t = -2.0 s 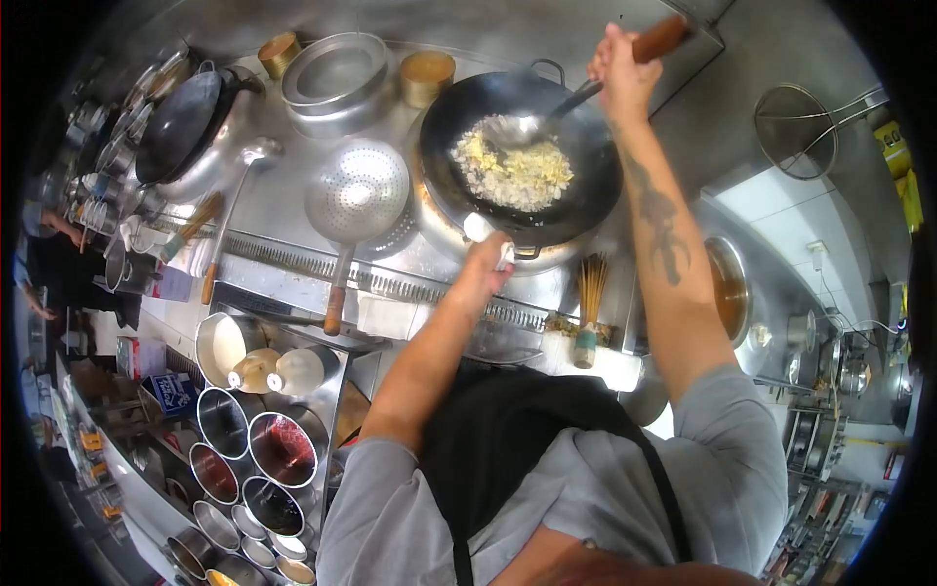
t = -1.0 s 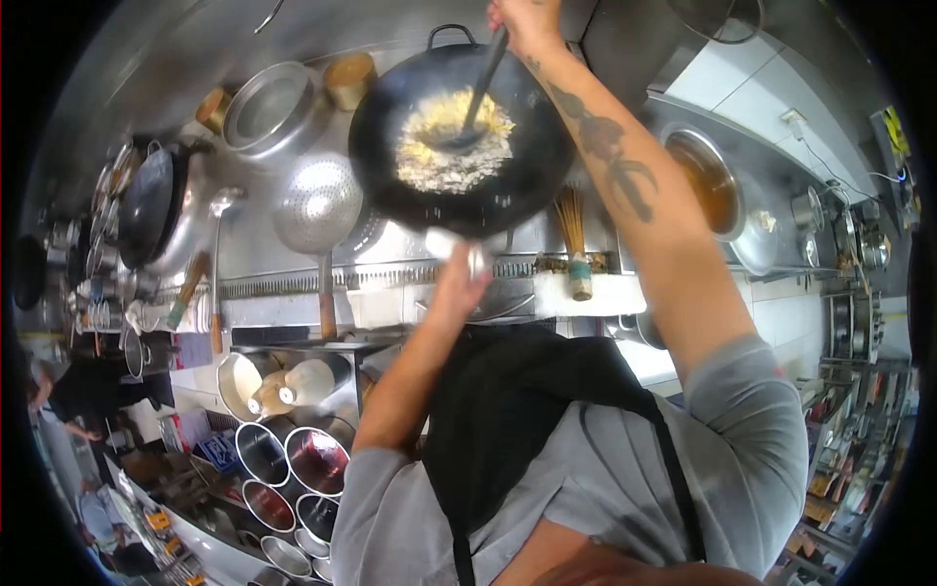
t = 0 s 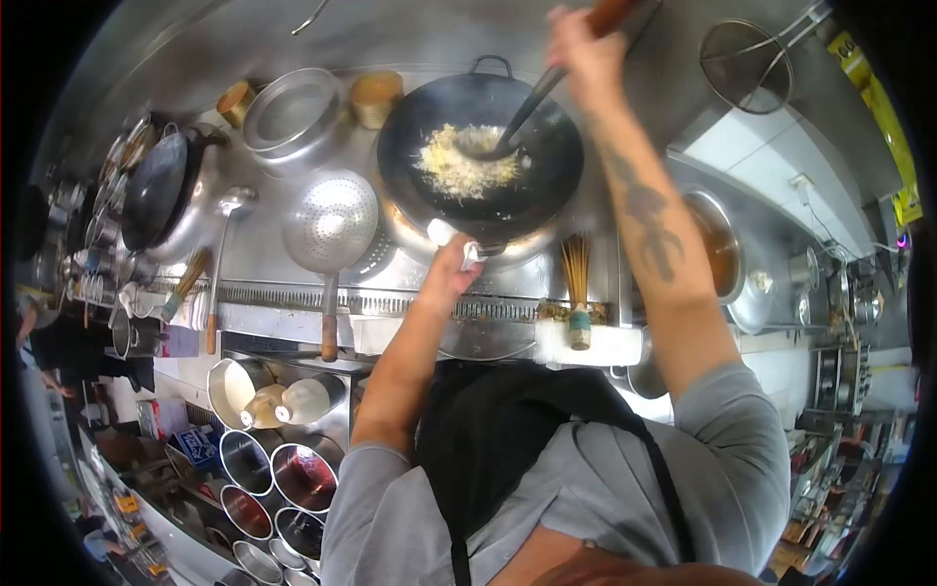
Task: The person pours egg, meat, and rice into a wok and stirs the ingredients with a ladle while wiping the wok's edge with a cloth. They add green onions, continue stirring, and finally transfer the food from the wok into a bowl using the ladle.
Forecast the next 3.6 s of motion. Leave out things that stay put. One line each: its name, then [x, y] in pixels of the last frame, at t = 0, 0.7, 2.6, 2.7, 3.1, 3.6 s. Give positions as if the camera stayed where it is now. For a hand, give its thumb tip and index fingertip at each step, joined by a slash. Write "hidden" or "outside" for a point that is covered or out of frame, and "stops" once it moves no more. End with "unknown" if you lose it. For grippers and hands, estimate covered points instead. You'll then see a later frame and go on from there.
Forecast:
metal ladle with wooden handle: [545, 86] [528, 81] hidden hidden [571, 78] [499, 104]
white cloth: [454, 240] [453, 240] hidden hidden [451, 263] [452, 239]
right hand: [548, 19]/[555, 32] [528, 7]/[537, 19] unknown

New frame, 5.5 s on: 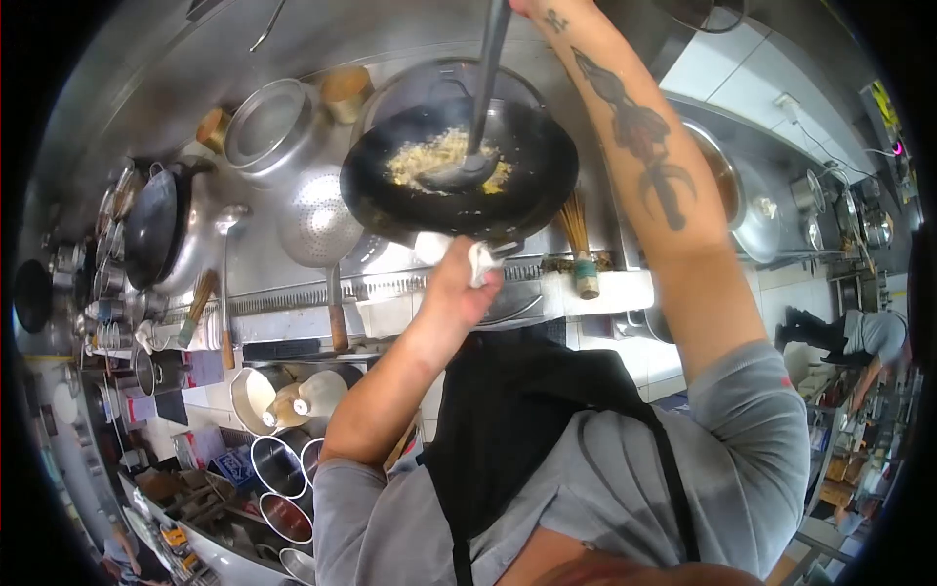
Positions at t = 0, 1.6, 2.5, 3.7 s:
black wok: hidden [443, 129] [458, 171] [442, 123]
metal ladle with wooden handle: hidden [448, 72] [480, 75] [440, 58]
white cloth: hidden [442, 207] [452, 251] [445, 207]

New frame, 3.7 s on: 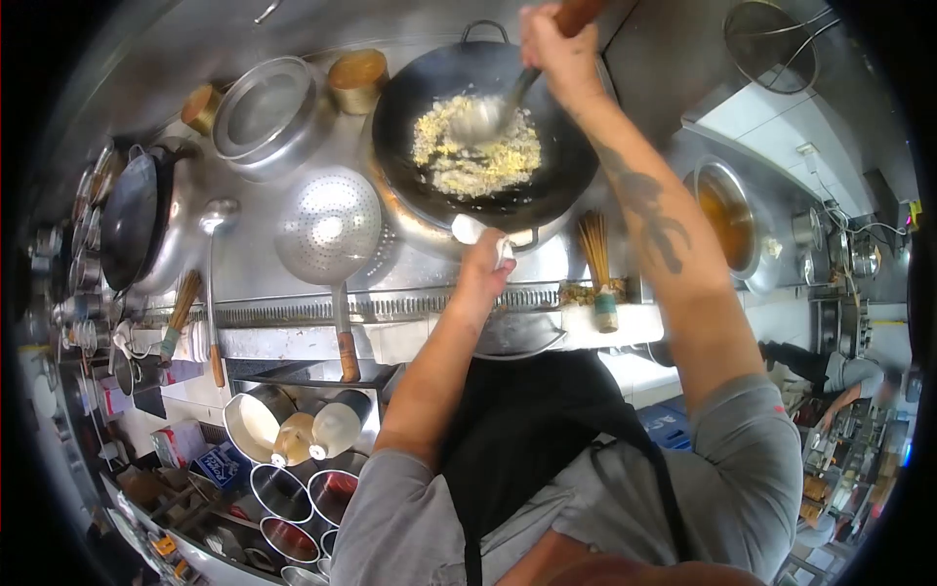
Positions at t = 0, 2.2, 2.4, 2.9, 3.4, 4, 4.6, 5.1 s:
black wok: [486, 138] [523, 213] [516, 191] [495, 142] [493, 145] [488, 147] [490, 148] [515, 178]
metal ladle with wooden handle: [527, 76] [606, 128] [606, 102] [579, 73] [551, 78] [537, 73] [558, 125] [579, 118]
white cloth: [480, 236] [514, 301] [500, 320] [479, 237] [480, 236] [480, 236] [481, 238] [501, 280]
left hand: [500, 231]/[498, 232] [525, 277]/[536, 275] [514, 307]/[522, 309] [501, 229]/[500, 230] [500, 227]/[500, 229] [498, 227]/[499, 230] [504, 226]/[500, 227] [516, 269]/[521, 270]
right hand: outside/[549, 8] outside outside/[638, 15] outside/[597, 11] outside outside/[522, 3] [497, 53]/[533, 66] [609, 4]/[609, 30]

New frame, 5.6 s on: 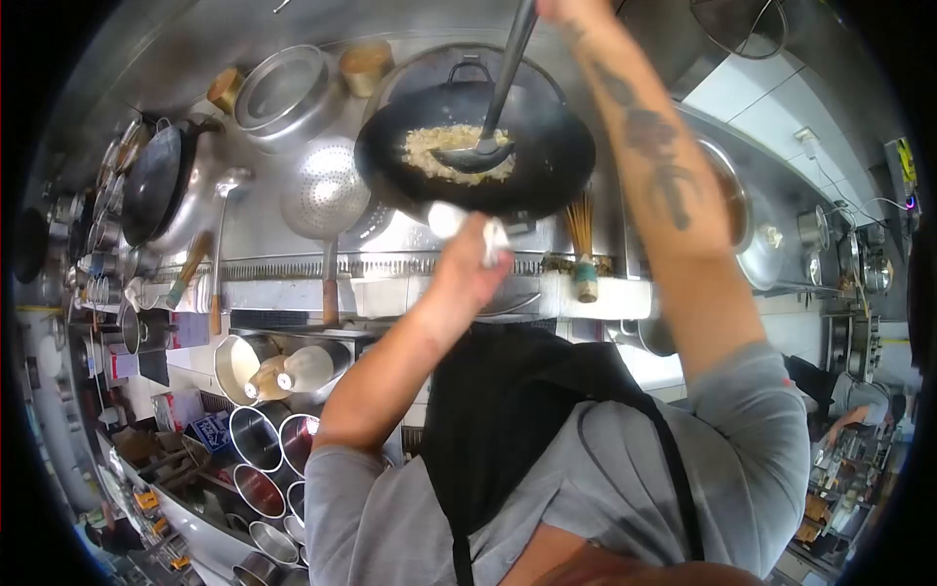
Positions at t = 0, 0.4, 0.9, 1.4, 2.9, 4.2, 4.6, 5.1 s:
black wok: [474, 152] [473, 128] [467, 113] [462, 113] [475, 154] [459, 113] [458, 116] [472, 131]
metal ladle with wooden handle: [508, 70] [558, 15] [491, 45] [482, 32] [516, 70] [466, 45] [462, 67] [504, 68]
white cloth: [466, 227] [452, 218] [453, 194] [455, 193] [463, 229] [451, 192] [450, 192] [457, 234]
left hand: [480, 217]/[491, 215] [466, 212]/[473, 214] [471, 188]/[474, 189] [472, 187]/[474, 186] [475, 209]/[484, 211] [468, 186]/[469, 187] [470, 186]/[469, 188] [471, 239]/[475, 239]

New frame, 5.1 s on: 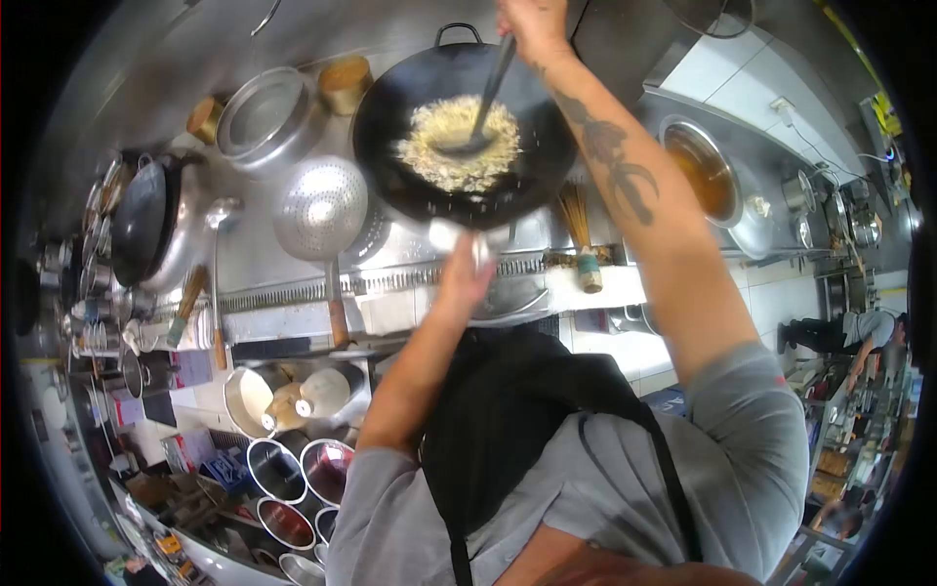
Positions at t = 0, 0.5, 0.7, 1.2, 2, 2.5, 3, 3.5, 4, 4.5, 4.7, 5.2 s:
black wok: [464, 136] [456, 144] [459, 160] [443, 111] [451, 116] [478, 144] [490, 152] [471, 120] [468, 114] [468, 114] [468, 114] [457, 112]
metal ladle with wooden handle: [498, 70] [488, 79] [488, 35] [474, 29] [453, 47] [519, 63] [527, 57] [569, 2] [485, 45] [483, 34] [496, 23] [481, 29]
white cloth: [460, 240] [443, 219] [460, 293] [446, 203] [446, 199] [473, 227] [485, 243] [456, 211] [429, 329] [432, 456] [423, 355] [459, 206]
left hand: [475, 244]/[478, 243] [462, 219]/[470, 220] [475, 274]/[481, 269] [459, 188]/[461, 191] [463, 192]/[464, 195] [488, 219]/[495, 222] [499, 222]/[507, 219] [470, 202]/[477, 204] [442, 315]/[442, 321] [406, 439]/[431, 438] [387, 344]/[421, 337] [457, 184]/[471, 193]
right hand: outside outside outside outside outside/[433, 9] outside outside outside outside outside outside outside

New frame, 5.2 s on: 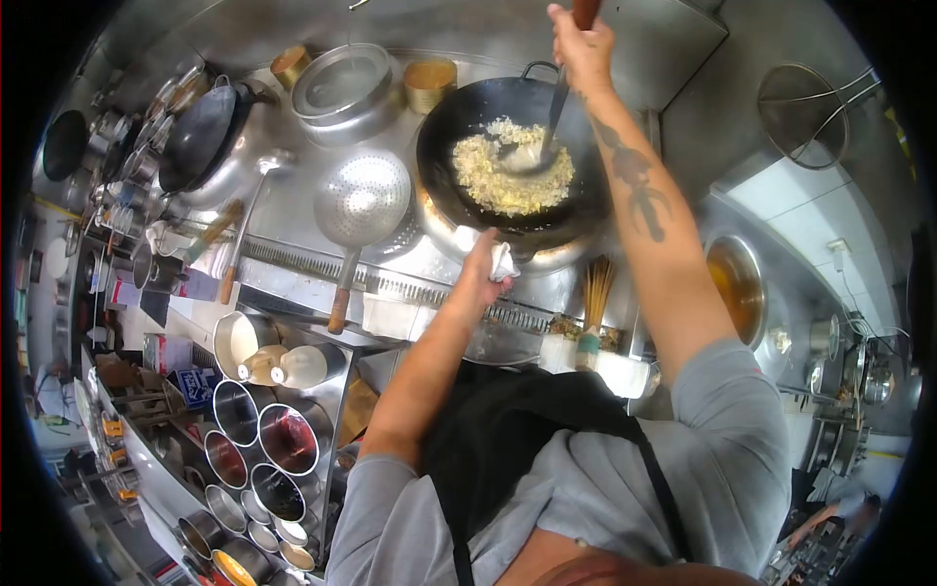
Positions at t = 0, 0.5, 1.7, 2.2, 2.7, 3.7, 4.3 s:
black wok: [514, 163] [512, 165] hidden [510, 210] [515, 163] stops
metal ladle with wooden handle: [562, 88] [535, 109] hidden [615, 102] [571, 94] [513, 114] [617, 132]
white cloth: [486, 251] [482, 243] hidden [468, 319] [475, 246] [403, 302] [389, 312]
right hand: [556, 16]/[563, 27] [512, 46]/[533, 62] unknown

